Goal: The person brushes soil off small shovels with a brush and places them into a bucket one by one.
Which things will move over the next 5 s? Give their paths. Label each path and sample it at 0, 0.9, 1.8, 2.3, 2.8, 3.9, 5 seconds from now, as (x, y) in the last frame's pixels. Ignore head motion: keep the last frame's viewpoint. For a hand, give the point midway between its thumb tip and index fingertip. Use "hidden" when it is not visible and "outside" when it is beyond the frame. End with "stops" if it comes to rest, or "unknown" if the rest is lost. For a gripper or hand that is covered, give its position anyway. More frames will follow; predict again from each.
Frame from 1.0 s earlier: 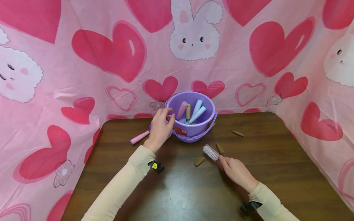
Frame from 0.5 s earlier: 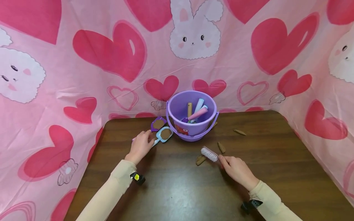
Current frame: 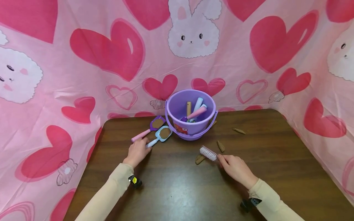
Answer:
pink scrub brush with white bristles: (213, 156) (213, 152) (204, 154) (208, 151) (206, 153) (209, 149) (215, 148)
light blue toy shovel: (158, 138) (160, 142) (190, 153) (192, 151) (194, 152) (194, 150) (193, 153)
left hand: (149, 147) (153, 148) (179, 161) (185, 159) stops
right hand: (221, 163) (221, 160) (211, 163) (215, 161) (213, 161) (215, 159) (221, 156)

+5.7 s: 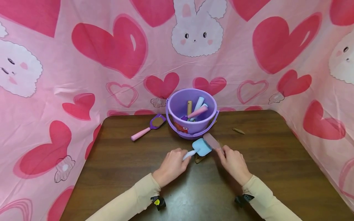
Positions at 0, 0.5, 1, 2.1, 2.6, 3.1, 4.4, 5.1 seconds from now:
pink scrub brush with white bristles: (215, 145) (211, 148) (208, 151) (208, 150) (220, 143) (221, 148) (222, 148) (218, 152)
right hand: (220, 156) (218, 157) (215, 160) (216, 159) (225, 153) (224, 157) (225, 159) (223, 161)

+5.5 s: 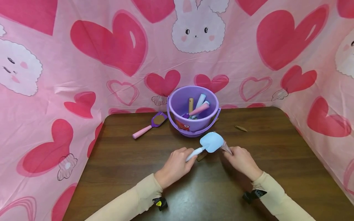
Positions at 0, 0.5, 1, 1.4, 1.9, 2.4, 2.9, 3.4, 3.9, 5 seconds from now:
pink scrub brush with white bristles: (225, 147) (219, 152) (217, 153) (215, 152) (215, 152) (212, 153) (210, 155) (211, 156) (211, 154) (209, 150)
light blue toy shovel: (203, 147) (197, 131) (190, 114) (187, 112) (185, 114) stops
purple shovel with pink handle: (152, 126) (152, 126) (152, 126) (152, 126) (152, 126) (152, 126) (152, 126) (152, 126) (153, 127) (167, 145)
left hand: (196, 158) (187, 139) (183, 117) (189, 112) (185, 111) (174, 111) (147, 126) (144, 132) (147, 132) (158, 152)
right hand: (228, 157) (224, 163) (225, 162) (221, 161) (222, 161) (219, 162) (219, 161) (220, 162) (220, 160) (218, 156)

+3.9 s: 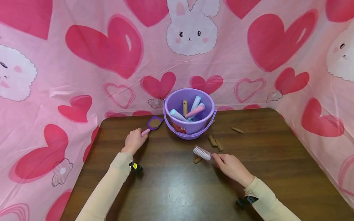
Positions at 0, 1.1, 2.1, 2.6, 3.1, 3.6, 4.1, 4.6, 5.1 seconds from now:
pink scrub brush with white bristles: (207, 156) (206, 152) (208, 149) (206, 150) (208, 147) (207, 149) (209, 147) (206, 150) (210, 148)
purple shovel with pink handle: (149, 130) (163, 148) (193, 148) (193, 149) stops
left hand: (143, 135) (154, 155) (186, 157) stops

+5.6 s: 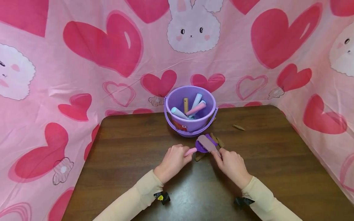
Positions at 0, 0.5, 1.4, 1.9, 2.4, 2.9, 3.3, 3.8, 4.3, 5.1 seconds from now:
pink scrub brush with white bristles: (210, 146) (208, 147) (215, 143) (210, 146) (211, 145) (215, 143) (220, 144) (224, 142) (216, 151) (212, 153)
right hand: (218, 158) (217, 159) (222, 154) (219, 157) (220, 157) (223, 155) (227, 154) (230, 155) (222, 161) (219, 162)

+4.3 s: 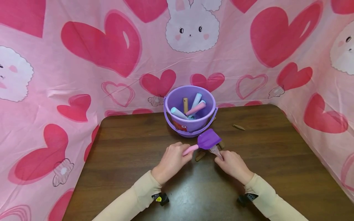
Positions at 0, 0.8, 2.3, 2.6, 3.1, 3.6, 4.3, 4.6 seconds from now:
pink scrub brush with white bristles: (216, 151) (212, 153) (225, 144) (227, 144) (226, 147) (226, 150) (222, 150) (219, 148)
purple shovel with pink handle: (199, 145) (199, 147) (200, 149) (194, 139) (187, 117) (188, 114) (194, 117) (194, 117)
left hand: (191, 154) (192, 156) (192, 160) (185, 148) (181, 121) (189, 112) (183, 125) (177, 142)
right hand: (222, 161) (219, 162) (231, 156) (231, 157) (231, 160) (231, 162) (229, 162) (224, 160)

